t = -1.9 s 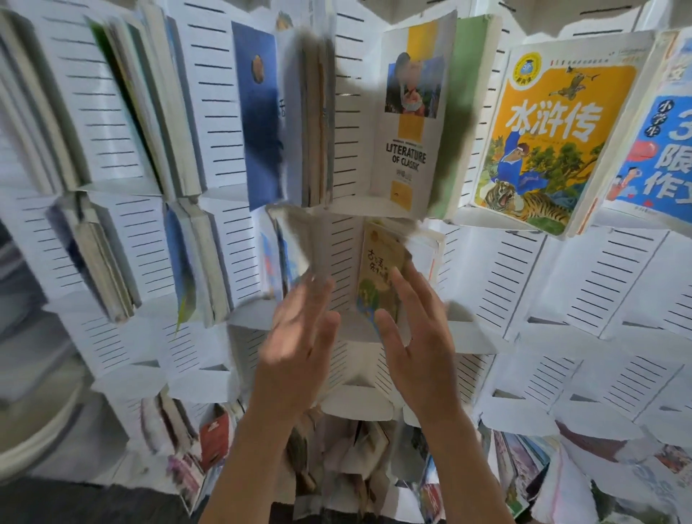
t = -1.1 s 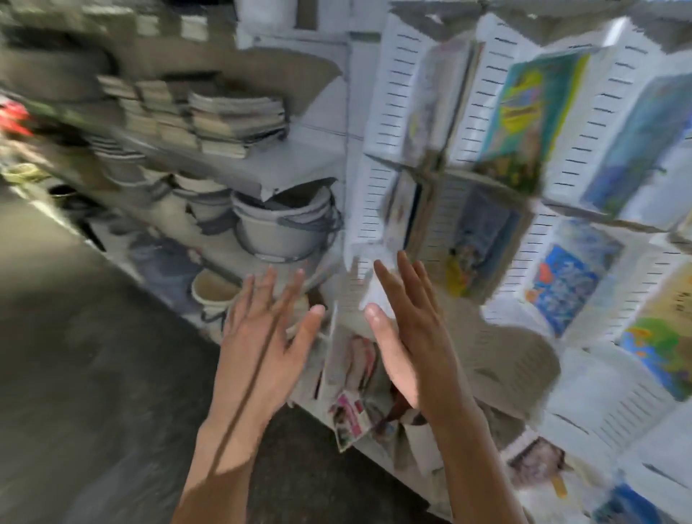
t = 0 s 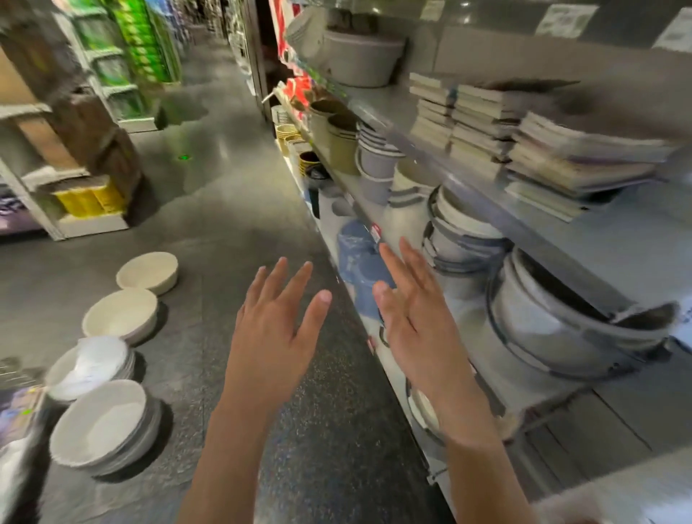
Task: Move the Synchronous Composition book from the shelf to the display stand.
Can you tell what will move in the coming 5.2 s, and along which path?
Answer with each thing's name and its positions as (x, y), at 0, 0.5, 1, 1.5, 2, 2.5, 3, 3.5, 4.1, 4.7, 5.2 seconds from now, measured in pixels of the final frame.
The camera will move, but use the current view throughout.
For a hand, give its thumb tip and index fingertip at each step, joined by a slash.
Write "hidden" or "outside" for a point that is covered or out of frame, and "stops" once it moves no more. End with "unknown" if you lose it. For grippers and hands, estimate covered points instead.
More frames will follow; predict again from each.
pink Synchronous Composition book bunched with a blue book: (435, 82) (435, 82) (435, 82) (435, 82) (435, 82) (439, 67) (438, 68) (424, 80) (412, 83) (383, 79) (365, 90)
left hand: (320, 290)/(308, 260) (281, 170)/(286, 159) (293, 126)/(309, 128) (346, 99)/(351, 96) (388, 85)/(396, 82) (418, 66)/(426, 68) (419, 74)/(427, 68) (405, 85)/(413, 74) (395, 95)/(401, 73) (363, 91)/(373, 70) (347, 108)/(353, 76)
right hand: (386, 279)/(384, 241) (323, 171)/(336, 155) (323, 135)/(342, 127) (364, 96)/(377, 90) (405, 85)/(430, 80) (434, 80)/(457, 80) (432, 77)/(457, 80) (423, 98)/(439, 84) (400, 95)/(428, 90) (368, 93)/(396, 85) (346, 111)/(367, 92)

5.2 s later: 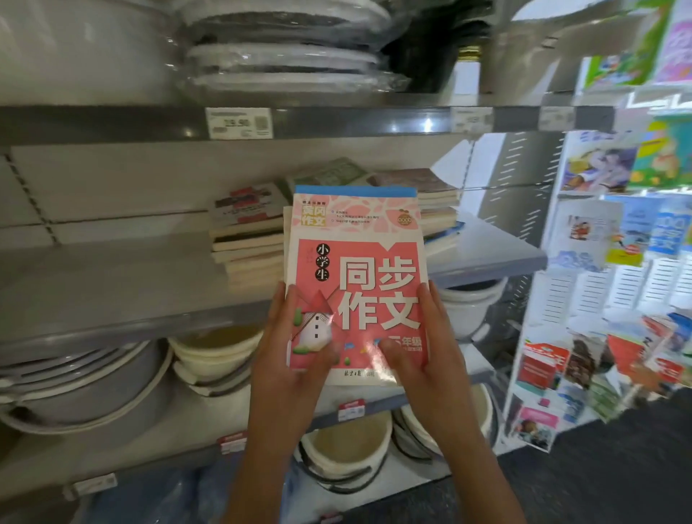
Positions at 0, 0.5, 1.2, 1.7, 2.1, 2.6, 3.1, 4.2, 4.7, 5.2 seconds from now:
pink Synchronous Composition book bunched with a blue book: (356, 284) (647, 374) outside outside outside outside outside outside outside outside
left hand: (345, 337)/(296, 284) (676, 459)/(608, 366) outside outside outside outside outside outside outside outside
right hand: (382, 338)/(425, 279) outside outside outside outside outside outside outside outside outside

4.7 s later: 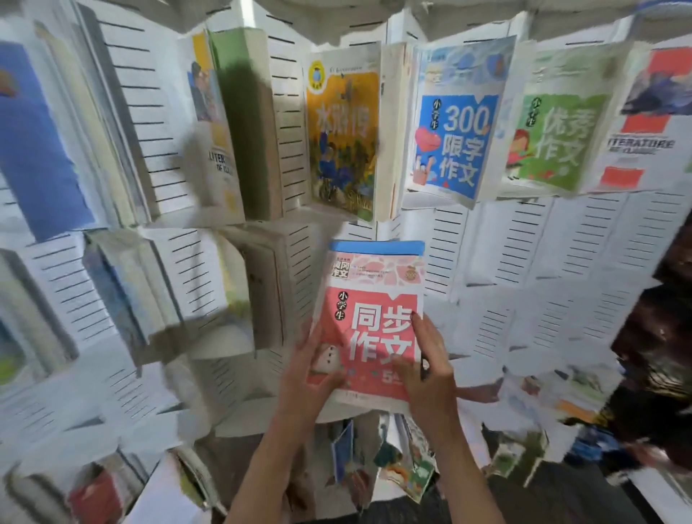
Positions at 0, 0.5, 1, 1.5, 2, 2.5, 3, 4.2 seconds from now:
pink Synchronous Composition book bunched with a blue book: (371, 323) (364, 289) (357, 280) (351, 280) (349, 277) (347, 276) (346, 271) (351, 273)
left hand: (352, 370)/(326, 315) (349, 326)/(325, 280) (348, 312)/(325, 271) (345, 300)/(340, 283) (338, 293)/(333, 272) (342, 291)/(337, 269) (340, 287)/(332, 267) (360, 308)/(352, 288)
right hand: (396, 348)/(412, 313) (382, 321)/(397, 292) (373, 314)/(390, 291) (359, 312)/(394, 288) (355, 311)/(388, 287) (365, 307)/(385, 293) (351, 299)/(385, 271) (365, 291)/(387, 270)

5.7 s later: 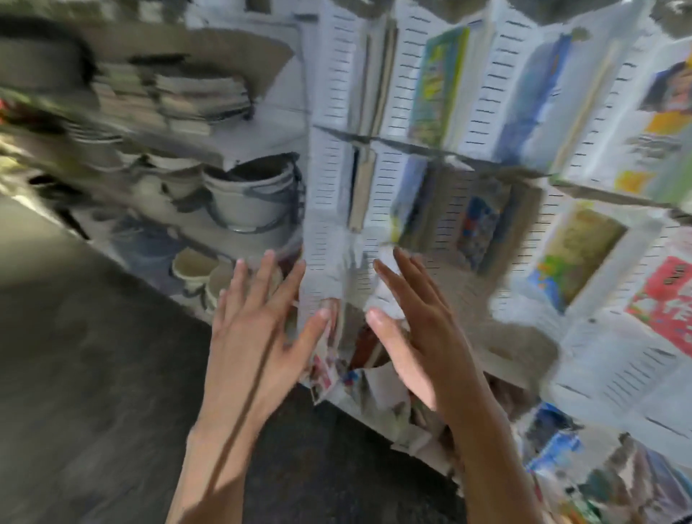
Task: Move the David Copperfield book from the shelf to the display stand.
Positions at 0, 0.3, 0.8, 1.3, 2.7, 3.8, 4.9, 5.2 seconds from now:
white and red David Copperfield book: hidden hidden (108, 72) (108, 72) (108, 72) (108, 72) (100, 68) (86, 68)
left hand: (325, 307)/(303, 258) (158, 318)/(157, 277) (38, 224)/(31, 208) outside (16, 84)/(29, 86) (100, 85)/(106, 71) (96, 89)/(92, 75) (78, 77)/(79, 71)
right hand: (370, 306)/(375, 256) (207, 304)/(225, 255) (74, 213)/(90, 191) (41, 156)/(63, 151) (39, 83)/(59, 80) (92, 80)/(115, 79) (96, 87)/(114, 80) (85, 89)/(99, 82)

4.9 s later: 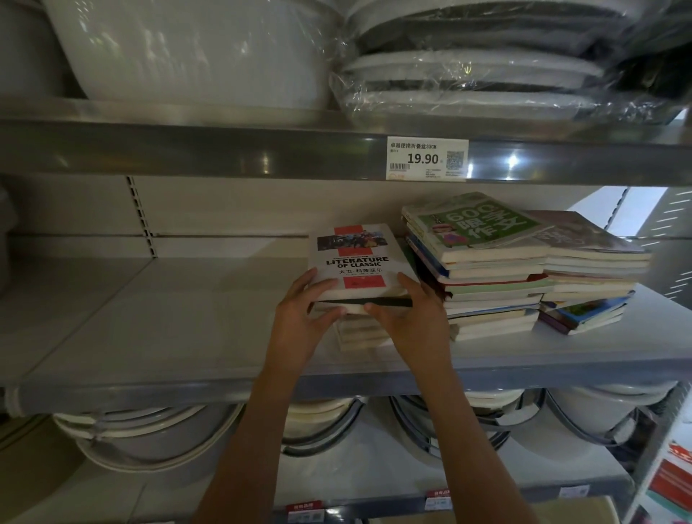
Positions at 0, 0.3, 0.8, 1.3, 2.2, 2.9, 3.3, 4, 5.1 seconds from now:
white and red David Copperfield book: (359, 260) (361, 274) (361, 277) (362, 308) (576, 457) hidden outside outside outside
left hand: (341, 311)/(335, 281) (329, 301)/(327, 286) (339, 295)/(322, 272) (339, 359)/(320, 308) outside/(488, 461) outside outside outside outside
right hand: (365, 307)/(397, 277) (369, 328)/(398, 297) (389, 306)/(407, 289) (381, 354)/(409, 312) outside/(648, 466) unknown

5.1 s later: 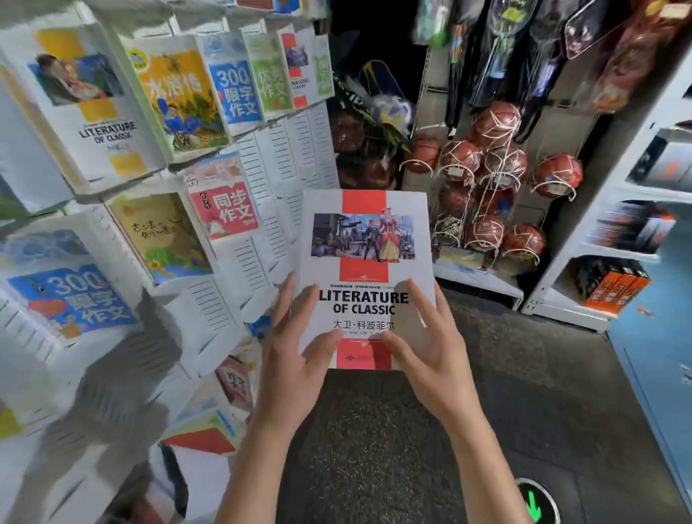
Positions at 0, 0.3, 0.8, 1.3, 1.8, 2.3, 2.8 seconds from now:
white and red David Copperfield book: (365, 278) (345, 201) (358, 175) (343, 156) (304, 159) (279, 168) (271, 166)
left hand: (340, 327)/(318, 282) (322, 241)/(310, 205) (340, 203)/(330, 180) (338, 178)/(321, 161) (313, 178)/(292, 164) (293, 185)/(268, 174) (278, 169)/(258, 171)
right hand: (380, 329)/(406, 273) (354, 236)/(379, 200) (366, 194)/(379, 169) (356, 165)/(354, 152) (318, 169)/(316, 153) (295, 180)/(293, 182) (285, 174)/(279, 166)

